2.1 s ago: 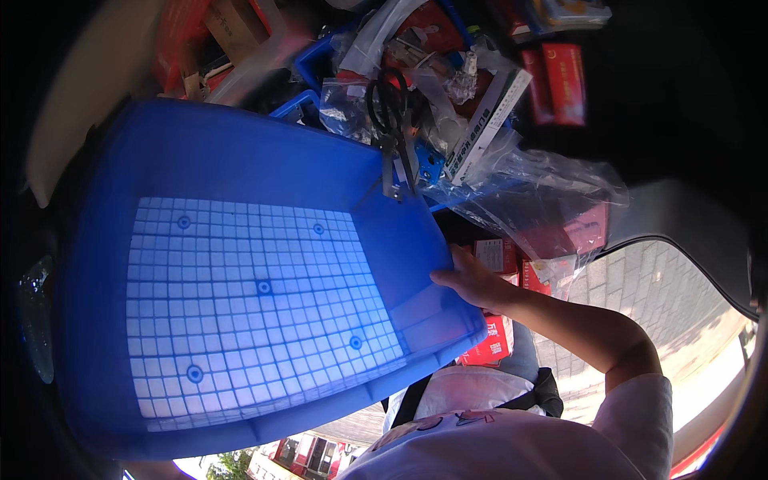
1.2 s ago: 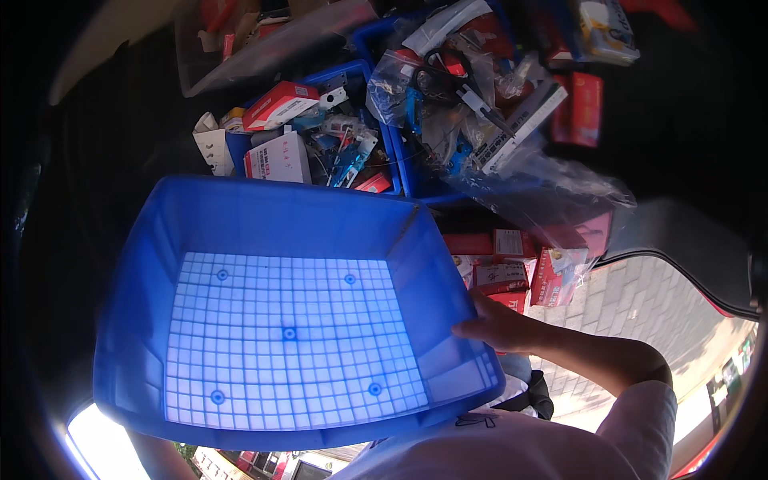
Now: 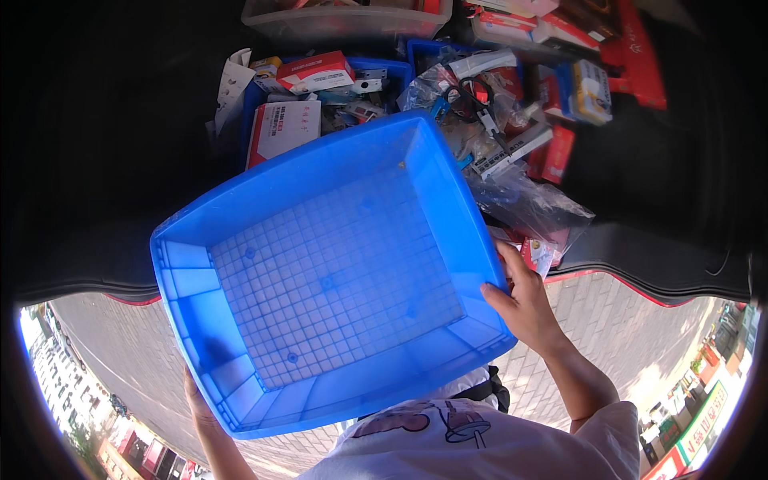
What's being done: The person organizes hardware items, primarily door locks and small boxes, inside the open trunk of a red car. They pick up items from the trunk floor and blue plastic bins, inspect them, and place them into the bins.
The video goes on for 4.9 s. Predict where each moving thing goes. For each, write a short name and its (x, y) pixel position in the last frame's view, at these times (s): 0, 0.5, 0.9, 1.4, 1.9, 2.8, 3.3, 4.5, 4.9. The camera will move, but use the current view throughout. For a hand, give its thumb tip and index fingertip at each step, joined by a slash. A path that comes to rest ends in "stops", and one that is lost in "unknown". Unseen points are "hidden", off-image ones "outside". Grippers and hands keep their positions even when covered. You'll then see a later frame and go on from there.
empty blue plastic bin: (330, 278) (447, 159) (463, 133) (508, 154) (504, 163) (421, 143) (395, 134) stops
large white SUS 304 door lock box: (286, 130) (286, 130) (286, 130) (294, 149) (291, 144) (284, 306) (363, 242) (471, 285) (399, 357)
right hand: (486, 285)/(492, 242) (599, 175)/(599, 149) (576, 171)/(582, 156) (622, 217)/(639, 200) (621, 226)/(642, 208) (530, 198)/(542, 169) (393, 254)/(403, 223) (516, 293)/(485, 280) (440, 365)/(428, 341)

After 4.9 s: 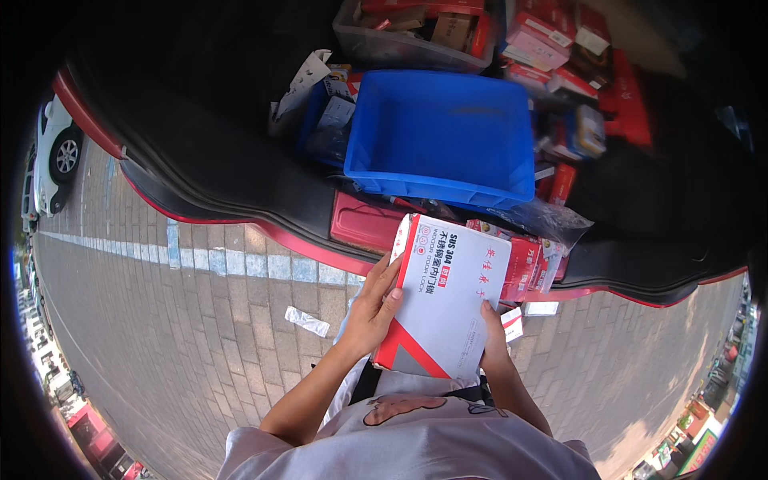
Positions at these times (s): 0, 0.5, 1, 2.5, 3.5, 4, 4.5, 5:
large white SUS 304 door lock box: (442, 298) (381, 287) (384, 268) (389, 276) (393, 267) (386, 251) (371, 223) (396, 235)
left hand: (402, 290)/(399, 255) (350, 265)/(358, 251) (353, 264)/(356, 248) (356, 302)/(354, 283) (359, 307)/(356, 277) (369, 269)/(357, 258) (348, 235)/(336, 220) (363, 244)/(356, 217)
right hand: (482, 300)/(465, 291) (404, 289)/(410, 281) (385, 278)/(424, 259) (372, 257)/(384, 226) (373, 247)/(383, 218) (377, 235)/(390, 201) (381, 236)/(402, 227) (402, 266)/(424, 252)

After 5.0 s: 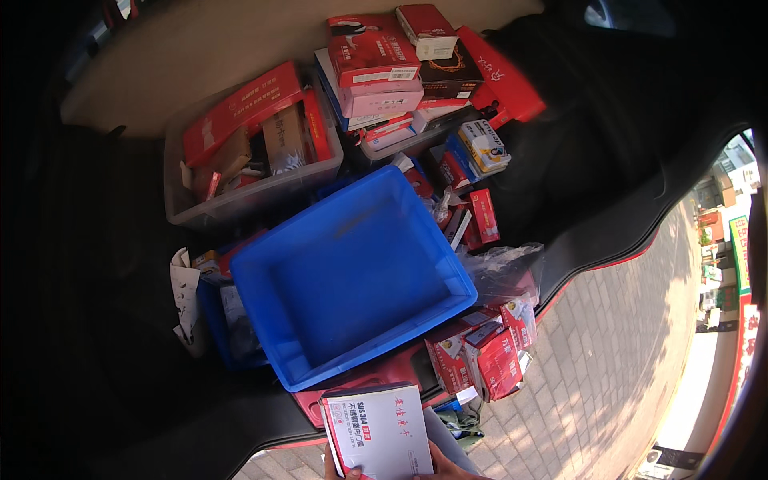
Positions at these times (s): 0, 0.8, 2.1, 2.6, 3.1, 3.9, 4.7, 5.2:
large white SUS 304 door lock box: (378, 432) (542, 174) (456, 75) stops
small dark red TOP box: (426, 30) (427, 29) (318, 317) (280, 290) stops
small bright red Wantai lock box: (494, 360) (494, 360) (494, 360) (494, 360) (494, 360) (494, 360) (392, 320) (317, 277)
left hand: (361, 470)/(334, 445) (449, 30)/(413, 13) (341, 348)/(284, 320) (269, 332)/(258, 325) (270, 326)/(256, 318) (392, 386)/(385, 378) (372, 338)/(344, 322) (342, 311)/(345, 305)
right hand: (407, 471)/(412, 430) (588, 213)/(571, 207) (384, 276)/(377, 235) (281, 291)/(286, 260) (472, 154)/(498, 126) (521, 364)/(519, 343) (400, 334)/(406, 294) (328, 273)/(334, 255)

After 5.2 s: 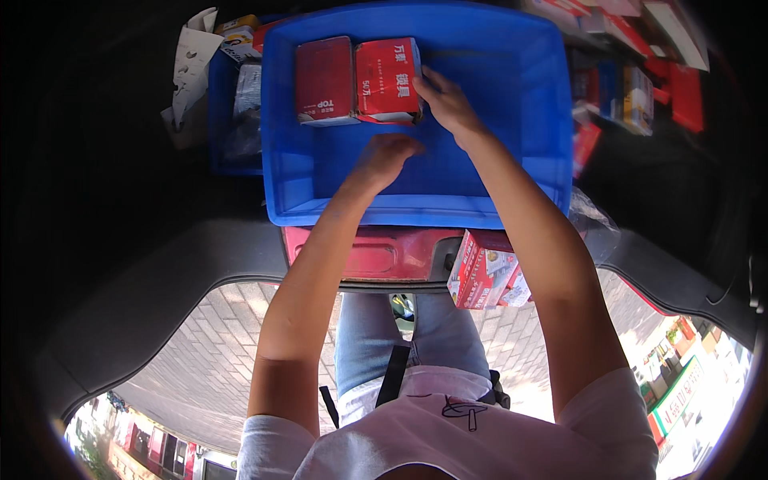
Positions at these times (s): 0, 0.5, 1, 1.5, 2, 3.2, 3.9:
red and grey rim lock box: (473, 271) (473, 271) (468, 277) (348, 246) (345, 74) (344, 70) (339, 75)
red and white Wantai rim lock box: (506, 278) (506, 278) (503, 283) (453, 228) (415, 67) (511, 51) (507, 55)
red and grey rim lock box: (557, 266) (557, 266) (549, 281) (569, 228) (476, 66) (461, 65) (452, 58)
left hand: (406, 137)/(412, 132) (497, 268)/(491, 249) (485, 292)/(455, 250) (382, 278)/(328, 214) (354, 56)/(329, 54) (342, 60)/(327, 55) (483, 110)/(468, 31)
right hand: (414, 81)/(428, 65) (579, 270)/(576, 265) (547, 298)/(546, 279) (562, 267)/(571, 207) (474, 85)/(494, 60) (499, 99)/(537, 58) (532, 105)/(494, 28)

